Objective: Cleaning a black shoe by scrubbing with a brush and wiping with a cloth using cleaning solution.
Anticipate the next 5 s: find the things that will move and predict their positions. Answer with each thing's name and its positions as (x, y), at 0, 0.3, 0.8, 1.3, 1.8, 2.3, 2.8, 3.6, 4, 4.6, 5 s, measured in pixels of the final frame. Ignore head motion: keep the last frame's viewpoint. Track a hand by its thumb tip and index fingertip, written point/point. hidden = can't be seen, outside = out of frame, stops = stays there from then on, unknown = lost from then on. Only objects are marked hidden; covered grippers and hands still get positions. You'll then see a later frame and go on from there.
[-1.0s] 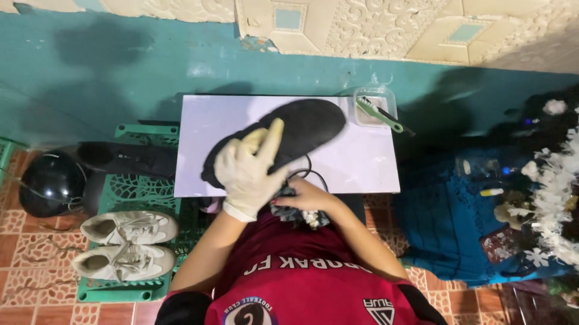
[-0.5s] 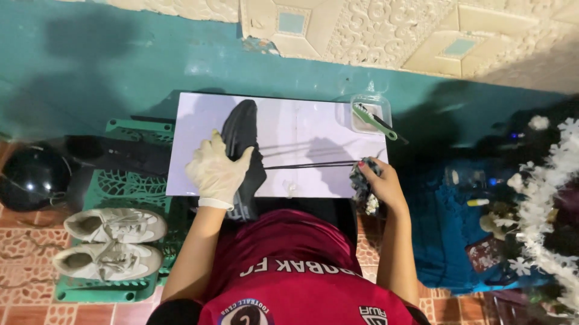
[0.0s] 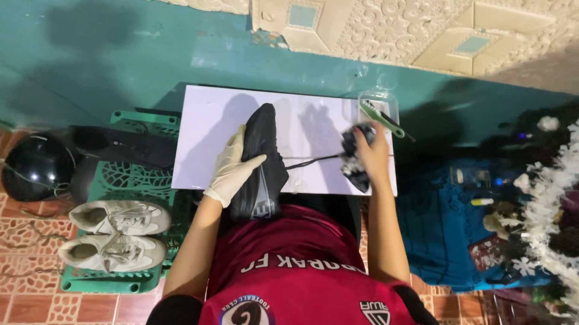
black sneaker: (261, 164) (262, 164) (265, 162) (271, 166) (269, 168) (271, 166) (275, 166) stops
dark floral cloth: (356, 157) (306, 127) (303, 119) stops
green scrub brush: (381, 119) (381, 119) (379, 114) (384, 112) (393, 113) (387, 120) (311, 166) (327, 166) (370, 157) (379, 162) (315, 166)
left hand: (265, 158)/(243, 124) (263, 154)/(241, 129) (266, 150)/(238, 130) (274, 153)/(246, 133) (272, 155)/(244, 135) (273, 154)/(244, 132) (277, 153)/(247, 129) (279, 158)/(251, 130) stops
right hand: (357, 129)/(369, 120) (338, 89)/(338, 84) (388, 120)/(384, 114) (391, 129)/(384, 108) (389, 135)/(394, 113) (383, 141)/(387, 120) (319, 185)/(311, 167) (331, 190)/(326, 181) (369, 181)/(366, 157) (379, 180)/(374, 163) (320, 187)/(313, 168)

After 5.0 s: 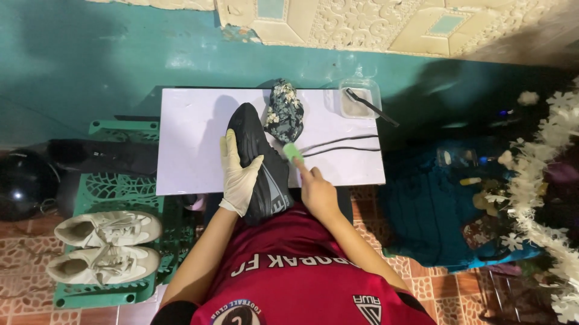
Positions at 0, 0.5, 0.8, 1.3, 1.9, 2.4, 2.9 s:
dark floral cloth: (284, 112) (284, 112) (284, 112) (284, 112) (284, 112) (284, 112) (320, 137)
green scrub brush: (297, 159) (372, 145) (338, 157) (316, 165) (372, 121) (365, 108) (365, 108)
left hand: (262, 157)/(230, 130) (261, 156)/(229, 129) (260, 155)/(228, 128) (262, 154)/(230, 129) (263, 157)/(229, 131) (259, 154)/(225, 132) (254, 153)/(216, 141)
right hand: (305, 180)/(296, 162) (374, 170)/(370, 143) (343, 183)/(339, 172) (324, 187)/(314, 173) (370, 139)/(377, 122) (313, 114)/(320, 115) (310, 142)/(319, 141)

